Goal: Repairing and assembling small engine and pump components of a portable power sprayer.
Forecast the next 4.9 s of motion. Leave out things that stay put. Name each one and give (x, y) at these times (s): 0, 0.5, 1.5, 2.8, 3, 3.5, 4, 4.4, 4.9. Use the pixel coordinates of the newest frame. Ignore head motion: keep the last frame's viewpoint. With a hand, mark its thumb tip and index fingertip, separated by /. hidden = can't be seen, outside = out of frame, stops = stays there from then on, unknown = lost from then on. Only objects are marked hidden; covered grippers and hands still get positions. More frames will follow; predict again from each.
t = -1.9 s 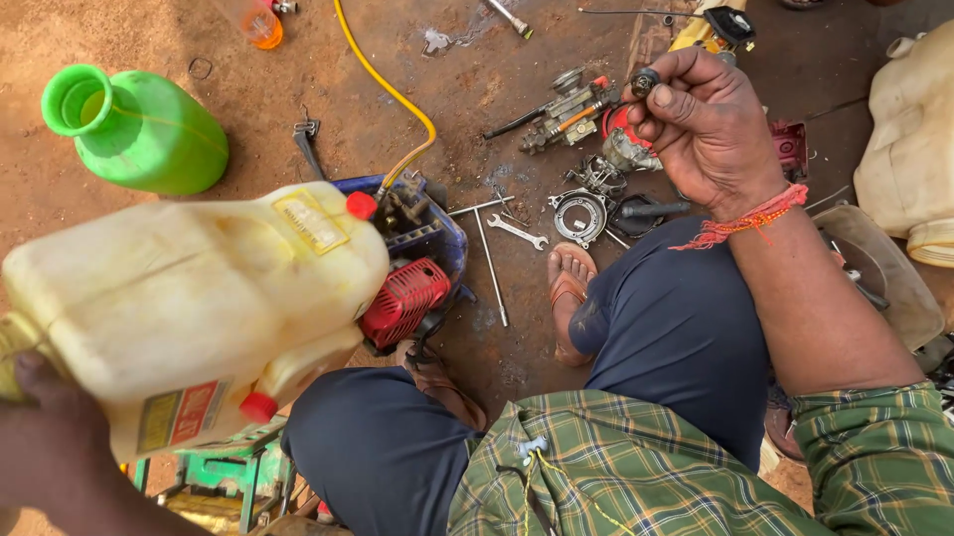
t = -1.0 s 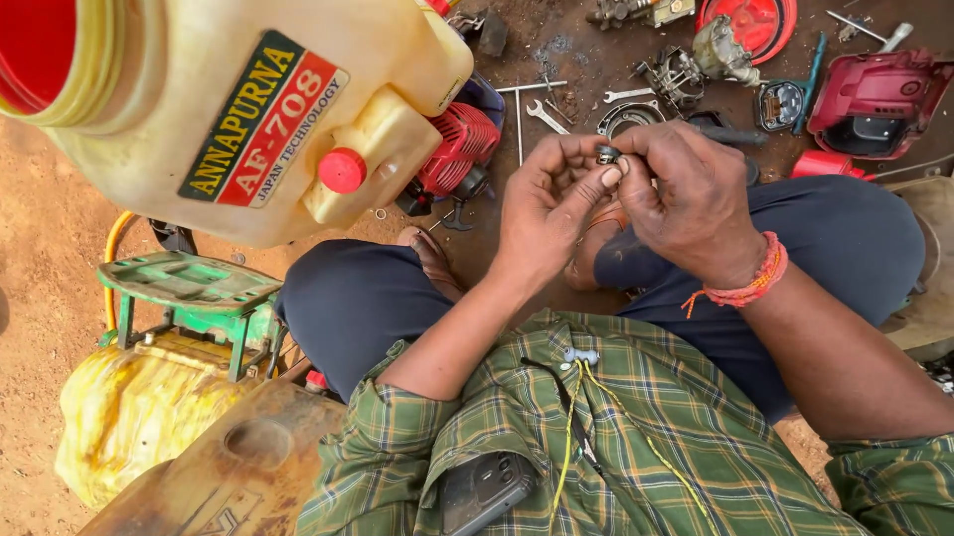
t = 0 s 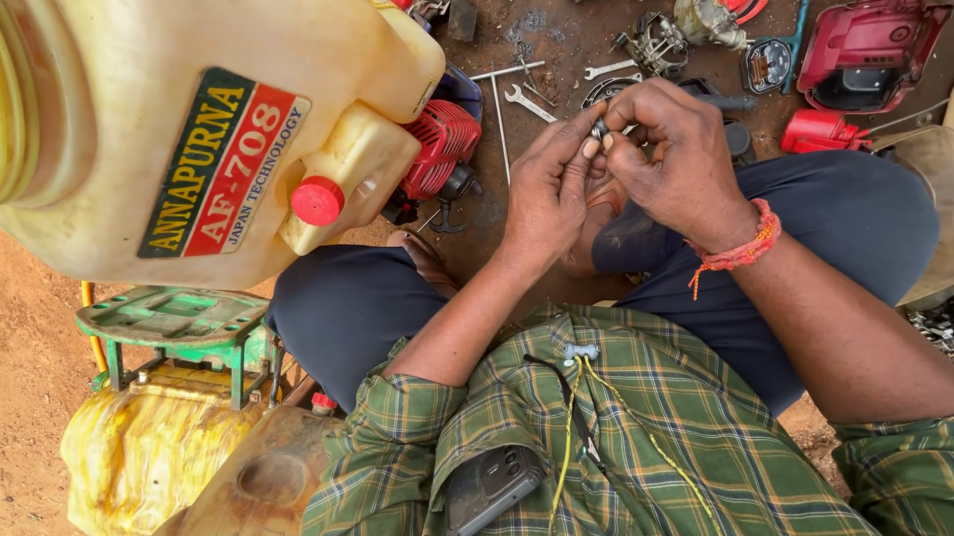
left hand: (594, 144)/(603, 109) (587, 132)/(605, 111) (578, 143)/(594, 120) (588, 140)/(599, 117) (585, 139)/(602, 119) (573, 140)/(589, 120) (579, 151)/(600, 132) (582, 149)/(602, 125) (572, 142)/(596, 118)
right hand: (613, 137)/(616, 128) (604, 138)/(613, 127) (602, 146)/(604, 139) (633, 125)/(623, 113) (636, 121)/(625, 110) (601, 169)/(607, 154) (613, 163)/(598, 130) (614, 155)/(613, 141) (667, 111)/(663, 96)

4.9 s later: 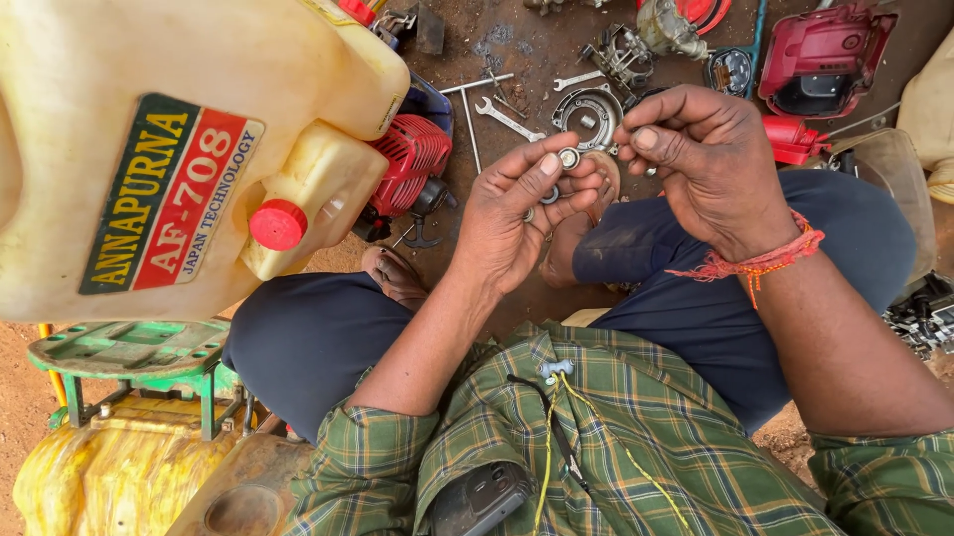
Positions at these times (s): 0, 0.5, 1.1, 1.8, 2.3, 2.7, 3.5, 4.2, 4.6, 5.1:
small round metal piston fitting: (568, 156) (563, 159) (540, 162) (522, 187) (505, 188) (496, 184) (465, 180) (459, 170) (448, 157) (443, 156)
black rubber seal ring: (549, 194) (545, 194) (525, 198) (510, 221) (500, 222) (500, 218) (472, 210) (470, 197) (468, 189) (462, 188)
small silver washer: (528, 216) (525, 214) (505, 220) (491, 243) (487, 244) (483, 241) (465, 240) (464, 233) (457, 221) (451, 218)
left hand: (549, 161)/(573, 138) (547, 161)/(569, 139) (525, 169)/(543, 143) (500, 193)/(521, 169) (490, 193)/(506, 174) (485, 188)/(503, 168) (452, 183)/(469, 171) (448, 176)/(462, 162) (433, 163)/(451, 148) (431, 162)/(442, 140)
right hand: (642, 133)/(638, 118) (686, 123)/(700, 126) outside (558, 184)/(552, 155) (524, 204)/(504, 187) (513, 192)/(512, 173) (493, 256)/(461, 232) (495, 227)/(456, 218) (516, 173)/(511, 149) (556, 155)/(546, 122)

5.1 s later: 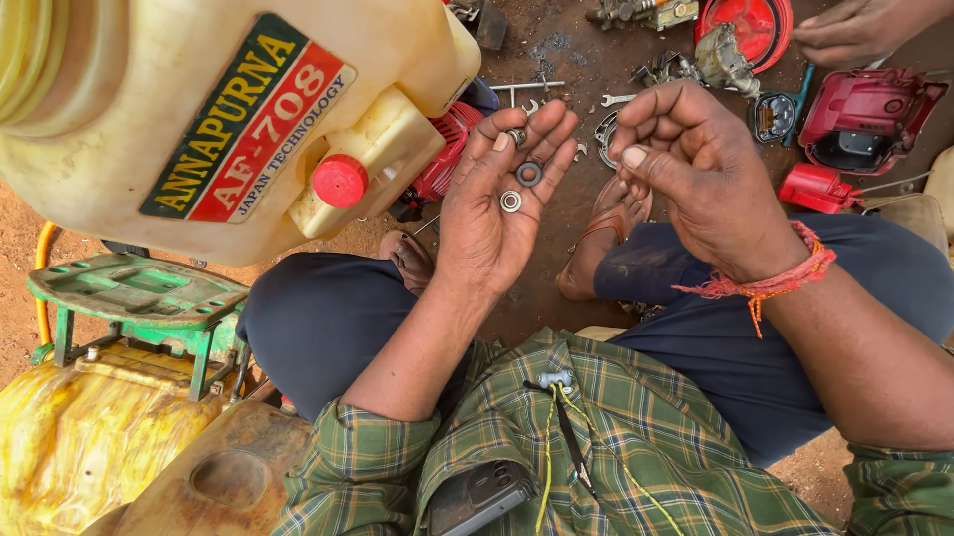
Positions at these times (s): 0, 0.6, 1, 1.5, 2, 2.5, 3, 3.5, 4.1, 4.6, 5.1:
small round metal piston fitting: (516, 137) (565, 150) (570, 158) (586, 167) (564, 147) (569, 166) (573, 172) (574, 160) (583, 171) stops
black rubber seal ring: (528, 173) hidden hidden hidden hidden (627, 148) (581, 174) (583, 160) hidden hidden hidden
small silver washer: (510, 201) (539, 213) hidden hidden hidden hidden hidden hidden hidden hidden hidden
left hand: (503, 141)/(518, 121) (550, 150)/(572, 138) (553, 158)/(575, 140) (575, 163)/(595, 148) (542, 130)/(577, 137) (548, 147)/(577, 163) (560, 150)/(594, 162) (566, 148)/(589, 174) (574, 178)/(604, 163) (569, 162)/(601, 179) (579, 172)/(560, 127)
right hand: (631, 154)/(627, 120) (565, 232)/(555, 206) (574, 230)/(568, 207) (611, 183)/(597, 159) (587, 217)/(577, 190) (644, 165)/(642, 140) (591, 189)/(592, 173) (588, 177)/(599, 154) (583, 198)/(600, 169) (588, 192)/(593, 161) (590, 179)/(593, 174)

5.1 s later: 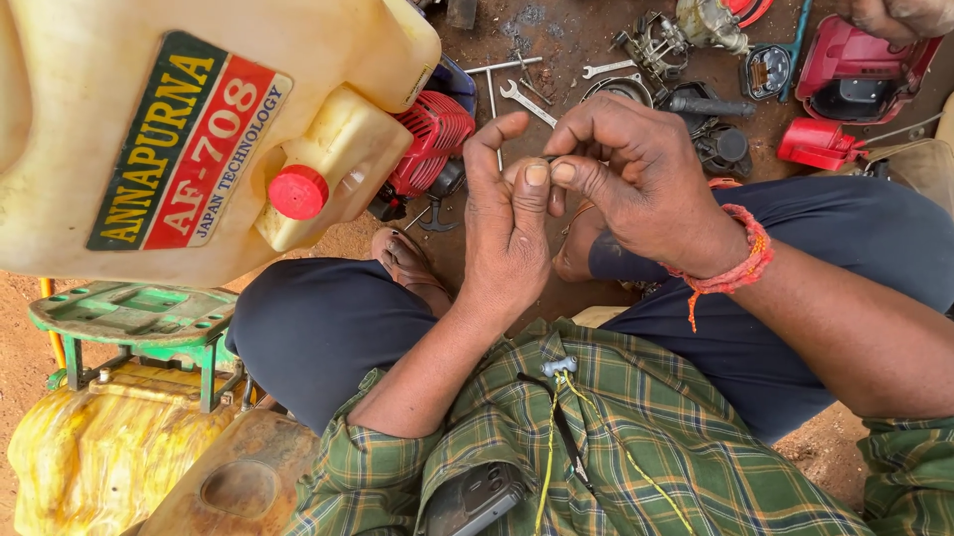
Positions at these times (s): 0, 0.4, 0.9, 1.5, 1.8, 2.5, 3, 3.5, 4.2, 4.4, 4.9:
yellow Annapurna power sprayer tank: (201, 131) (201, 131) (201, 131) (201, 131) (201, 131) (201, 131) (201, 131) (201, 131) (201, 131) (281, 80) (186, 188)
small round metal piston fitting: (547, 164) (559, 171) (564, 183) hidden hidden (570, 180) (557, 190) (600, 127) (651, 53) (666, 32) (600, 109)
left hand: (540, 165)/(519, 118) (546, 171)/(546, 171) (576, 191)/(558, 188) (540, 155)/(573, 174) (548, 175)/(552, 162) (569, 199)/(547, 163) (548, 196)/(504, 135) (520, 203)/(520, 213) (410, 135)/(383, 130) (290, 97)/(291, 96) outside
right hand: (553, 170)/(556, 164) (561, 171)/(568, 165) (580, 180)/(572, 179) (585, 190)/(584, 159) (601, 204)/(584, 189) (625, 172)/(583, 157) (558, 212)/(537, 178) (569, 207)/(573, 198) (642, 55)/(629, 65) (674, 49)/(654, 26) (597, 110)/(597, 97)

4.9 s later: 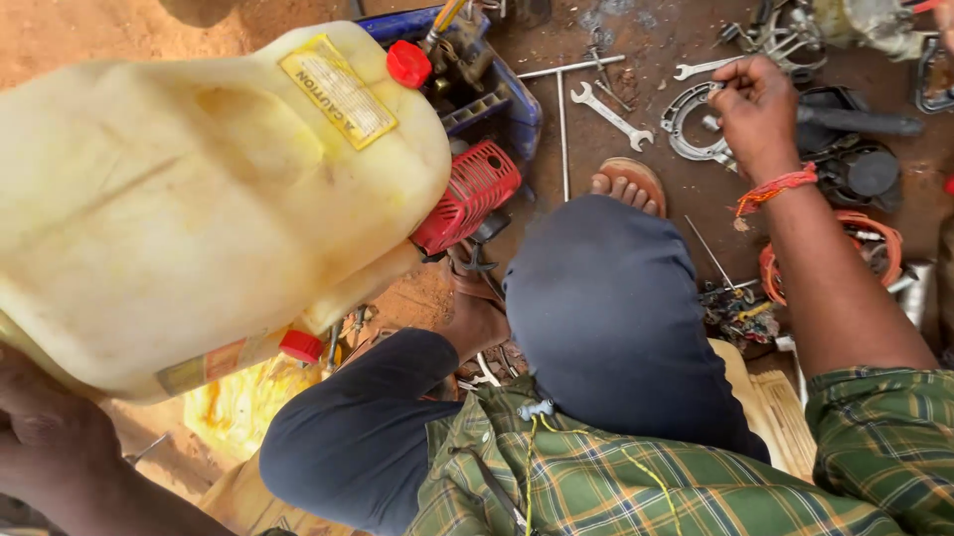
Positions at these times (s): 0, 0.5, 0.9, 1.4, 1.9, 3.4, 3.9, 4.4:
yellow Annapurna power sprayer tank: (224, 201) (223, 279) (234, 285) (235, 288) (236, 289) hidden hidden (281, 223)
small round metal piston fitting: (717, 92) (664, 93) (644, 61) (724, 39) (699, 107) hidden hidden hidden
brass pump body with yellow hose: (455, 63) (455, 63) (455, 63) (455, 63) (455, 63) (466, 110) (451, 109) hidden
left hand: outside/(40, 320) (70, 384)/(50, 367) (35, 393)/(1, 372) unknown
right hand: (712, 94)/(717, 76) (658, 100)/(655, 81) (645, 71)/(644, 55) (719, 42)/(718, 19) (703, 117)/(693, 92) (435, 116)/(452, 95) (431, 124)/(453, 99) (405, 144)/(391, 129)

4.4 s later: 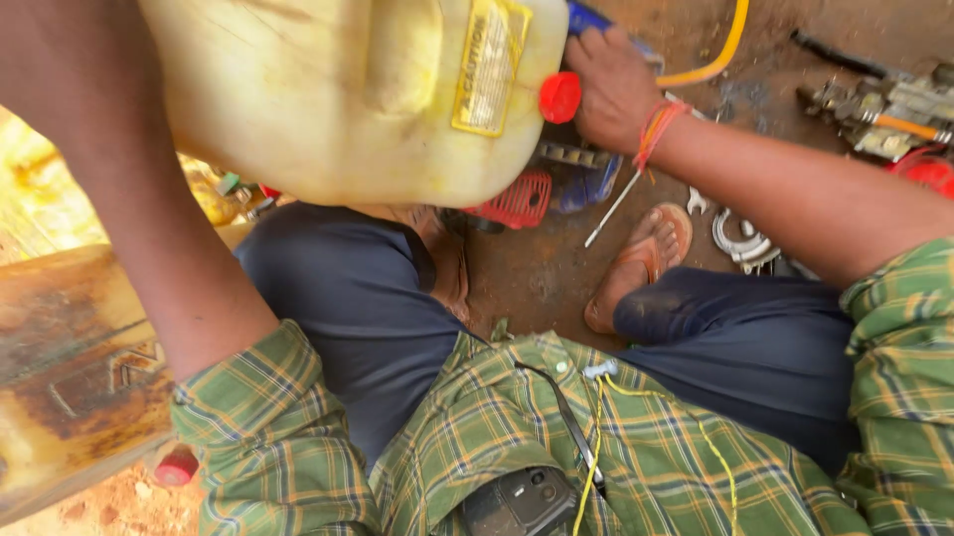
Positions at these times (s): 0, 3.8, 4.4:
yellow Annapurna power sprayer tank: (358, 92) (399, 79) (379, 73)
brass pump body with yellow hose: hidden (933, 64) (788, 110)
left hand: outside outside/(137, 12) outside
right hand: (571, 105)/(567, 82) outside/(948, 124) (819, 134)/(830, 94)

